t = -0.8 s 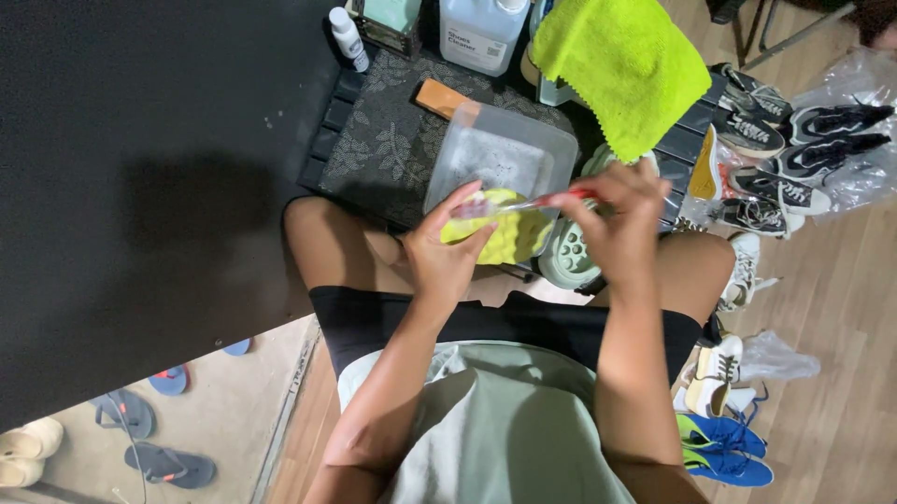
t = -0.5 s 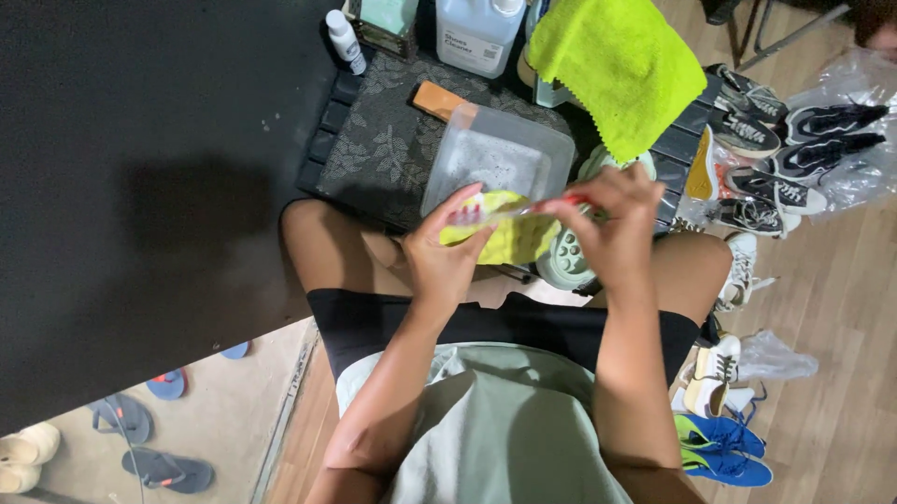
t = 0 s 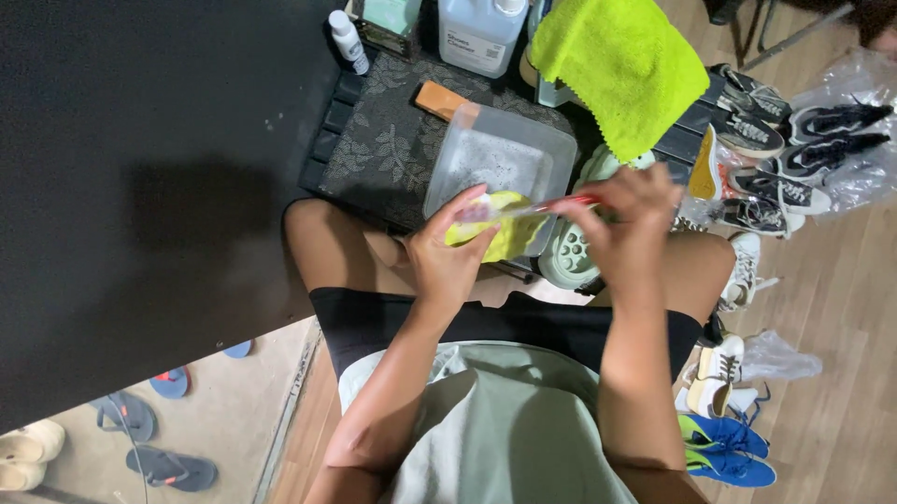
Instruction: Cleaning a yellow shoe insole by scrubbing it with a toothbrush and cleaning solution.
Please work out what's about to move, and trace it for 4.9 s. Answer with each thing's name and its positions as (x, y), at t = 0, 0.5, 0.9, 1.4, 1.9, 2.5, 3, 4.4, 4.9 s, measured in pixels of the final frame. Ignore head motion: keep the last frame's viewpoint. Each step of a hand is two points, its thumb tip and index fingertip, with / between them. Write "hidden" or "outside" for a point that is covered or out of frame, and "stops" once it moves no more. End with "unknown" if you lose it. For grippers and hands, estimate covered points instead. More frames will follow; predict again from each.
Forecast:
yellow shoe insole: (500, 230) (500, 226) (510, 241) (488, 233) (479, 234) (486, 233) (485, 239) (445, 206) (417, 183)
red and clear toothbrush: (534, 207) (535, 211) (531, 206) (550, 190) (535, 200) (530, 194) (531, 198) (559, 216) (535, 244)
left hand: (495, 226)/(479, 184) (490, 225)/(474, 195) (480, 218)/(454, 187) (458, 193)/(446, 174) (461, 195)/(458, 165) (473, 202)/(464, 169) (474, 207)/(464, 161) (406, 200)/(368, 153) (360, 186)/(304, 158)
right hand: (550, 201)/(578, 202) (543, 204)/(573, 203) (540, 201)/(569, 201) (565, 186)/(582, 201) (541, 202)/(560, 205) (518, 203)/(550, 200) (526, 202)/(551, 201) (584, 245)/(578, 223) (537, 254)/(543, 236)

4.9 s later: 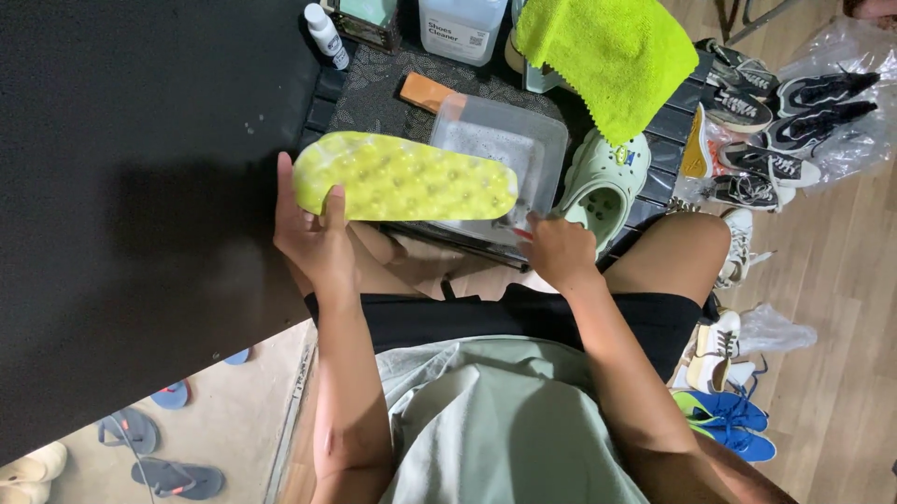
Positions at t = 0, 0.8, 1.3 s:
yellow shoe insole: (404, 179) (416, 179) (424, 179)
right hand: (529, 246)/(535, 227) (553, 239)/(545, 237) (528, 268)/(531, 232)

